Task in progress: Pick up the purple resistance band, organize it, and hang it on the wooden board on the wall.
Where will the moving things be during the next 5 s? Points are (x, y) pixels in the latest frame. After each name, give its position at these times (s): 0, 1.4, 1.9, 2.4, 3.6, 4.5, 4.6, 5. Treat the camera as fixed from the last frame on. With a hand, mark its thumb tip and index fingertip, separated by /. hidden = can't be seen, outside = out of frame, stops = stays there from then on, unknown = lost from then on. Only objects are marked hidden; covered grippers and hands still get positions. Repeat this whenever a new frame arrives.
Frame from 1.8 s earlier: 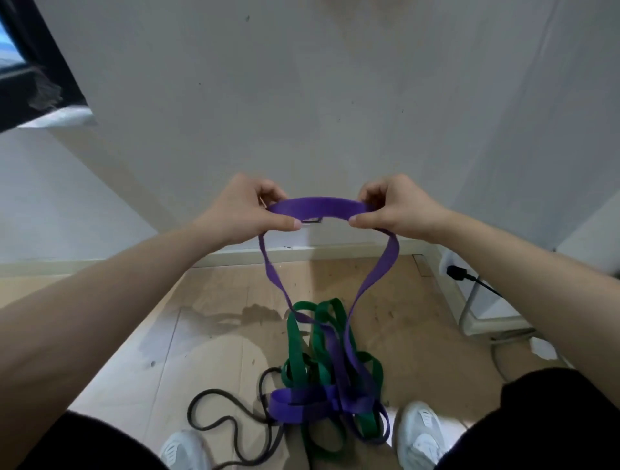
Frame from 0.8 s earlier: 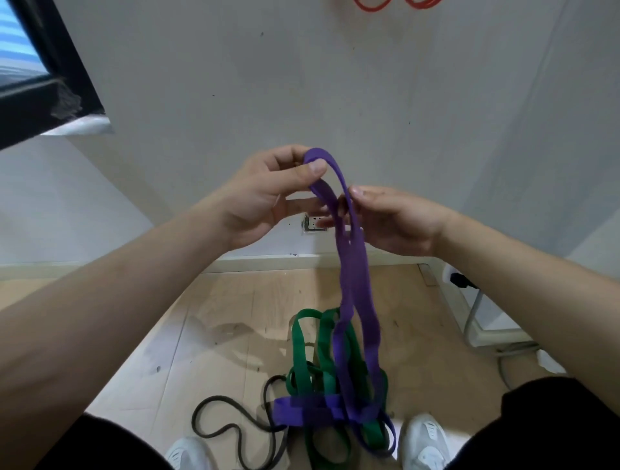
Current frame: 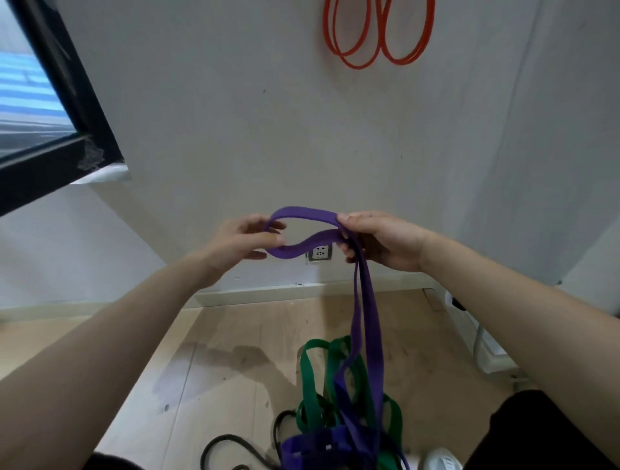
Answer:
purple resistance band: (368, 310) (355, 302) (380, 252) (369, 249) (371, 273) (389, 235) (391, 226) (345, 187)
left hand: (287, 244)/(286, 231) (264, 174)/(270, 176) (279, 253)/(278, 236) (333, 189)/(332, 181) (360, 215)/(354, 204) (288, 187)/(290, 181) (302, 201)/(304, 192) (347, 210)/(339, 190)
right hand: (336, 221)/(340, 240) (337, 254)/(335, 277) (364, 172)/(364, 185) (341, 173)/(339, 189) (361, 172)/(349, 194) (384, 176)/(376, 187) (387, 158)/(380, 169) (363, 186)/(353, 199)

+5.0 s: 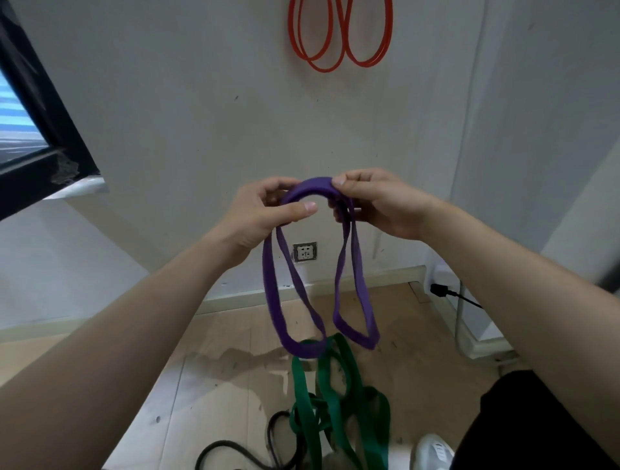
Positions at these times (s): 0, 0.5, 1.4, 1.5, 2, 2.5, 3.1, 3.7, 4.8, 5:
purple resistance band: (315, 186) (322, 248) (312, 196) (313, 200) (314, 230) (309, 231) (278, 249) (308, 242) (256, 256) (263, 253)
left hand: (317, 208)/(310, 190) (301, 193)/(300, 180) (303, 217)/(299, 209) (310, 221)/(308, 215) (295, 182)/(294, 178) (283, 166)/(283, 163) (241, 135)/(248, 141) (222, 159)/(229, 168) (219, 123)/(222, 129) (197, 128)/(202, 139)
right hand: (332, 184)/(325, 198) (318, 214)/(313, 246) (329, 212)/(331, 213) (324, 214)/(325, 214) (320, 277)/(314, 264) (293, 269)/(288, 245) (260, 278)/(262, 266) (297, 262)/(289, 252) (242, 293)/(240, 283) (265, 288)/(259, 271)

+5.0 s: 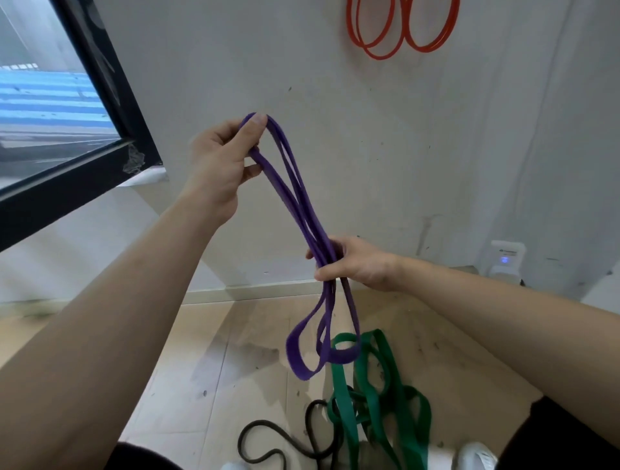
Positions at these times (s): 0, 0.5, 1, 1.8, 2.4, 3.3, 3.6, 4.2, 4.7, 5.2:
purple resistance band: (318, 242) (349, 222) (362, 262) (350, 235) (355, 233) outside outside outside outside outside
left hand: (264, 118)/(267, 129) (249, 219)/(259, 217) (331, 254)/(327, 226) (337, 234)/(337, 221) (355, 246)/(351, 234) outside outside outside outside outside
right hand: (317, 277)/(310, 261) (369, 237)/(362, 214) (363, 250)/(353, 227) (357, 268)/(349, 251) (362, 252)/(359, 232) (468, 25)/outside outside outside outside outside

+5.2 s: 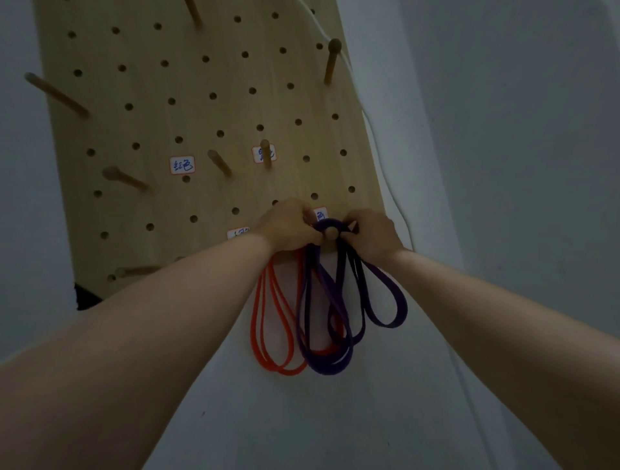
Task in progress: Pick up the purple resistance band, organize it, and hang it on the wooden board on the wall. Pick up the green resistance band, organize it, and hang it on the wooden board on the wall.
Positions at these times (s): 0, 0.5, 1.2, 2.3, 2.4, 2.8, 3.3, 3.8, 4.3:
purple resistance band: (339, 281) (336, 282) outside stops
left hand: (320, 239)/(318, 227) (308, 231)/(302, 223) outside unknown
right hand: (343, 230)/(344, 226) (348, 265)/(346, 241) outside unknown

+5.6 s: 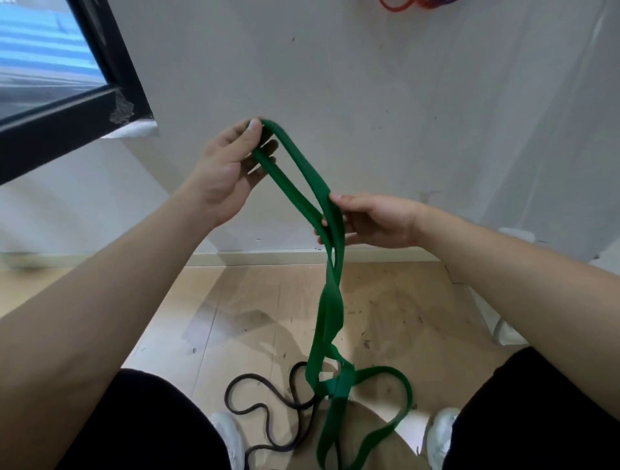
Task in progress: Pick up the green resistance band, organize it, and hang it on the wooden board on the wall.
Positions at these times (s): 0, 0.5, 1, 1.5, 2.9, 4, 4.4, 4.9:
green resistance band: (330, 305) (363, 284) (361, 299) (364, 290) (358, 291) (368, 267) (371, 251) (362, 183)
left hand: (262, 127)/(270, 129) (249, 167)/(256, 161) (312, 230)/(311, 183) (333, 245)/(340, 226) (339, 232)/(345, 215) (354, 230)/(355, 202) (317, 181)/(321, 158) (328, 224)/(330, 200)
right hand: (329, 201)/(318, 221) (356, 195)/(353, 212) (351, 206)/(338, 220) (348, 218)/(335, 234) (350, 224)/(341, 235) (357, 234)/(362, 223) (359, 245)/(367, 231) (367, 215)/(376, 196)

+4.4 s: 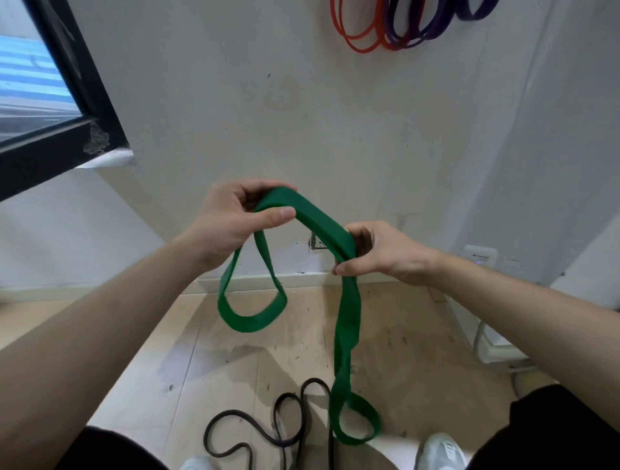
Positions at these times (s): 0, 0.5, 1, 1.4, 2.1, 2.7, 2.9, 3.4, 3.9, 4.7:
green resistance band: (347, 281) (336, 215) (329, 231) (315, 234) (318, 245) (308, 236) (308, 241) (322, 245) (328, 249) (307, 251)
left hand: (290, 215)/(295, 191) (302, 256)/(305, 231) (318, 227)/(320, 215) (282, 214)/(285, 200) (319, 272)/(321, 245) (267, 208)/(270, 188) (266, 227)/(267, 207) (310, 287)/(314, 265) (334, 264)/(328, 251) (268, 261)/(274, 250)
right hand: (336, 274)/(343, 260) (342, 245)/(350, 226) (330, 270)/(333, 249) (335, 273)/(340, 250) (327, 264)/(318, 237) (336, 287)/(333, 270) (342, 291)/(345, 279) (344, 269)/(332, 252) (336, 297)/(338, 281) (347, 266)/(334, 260)

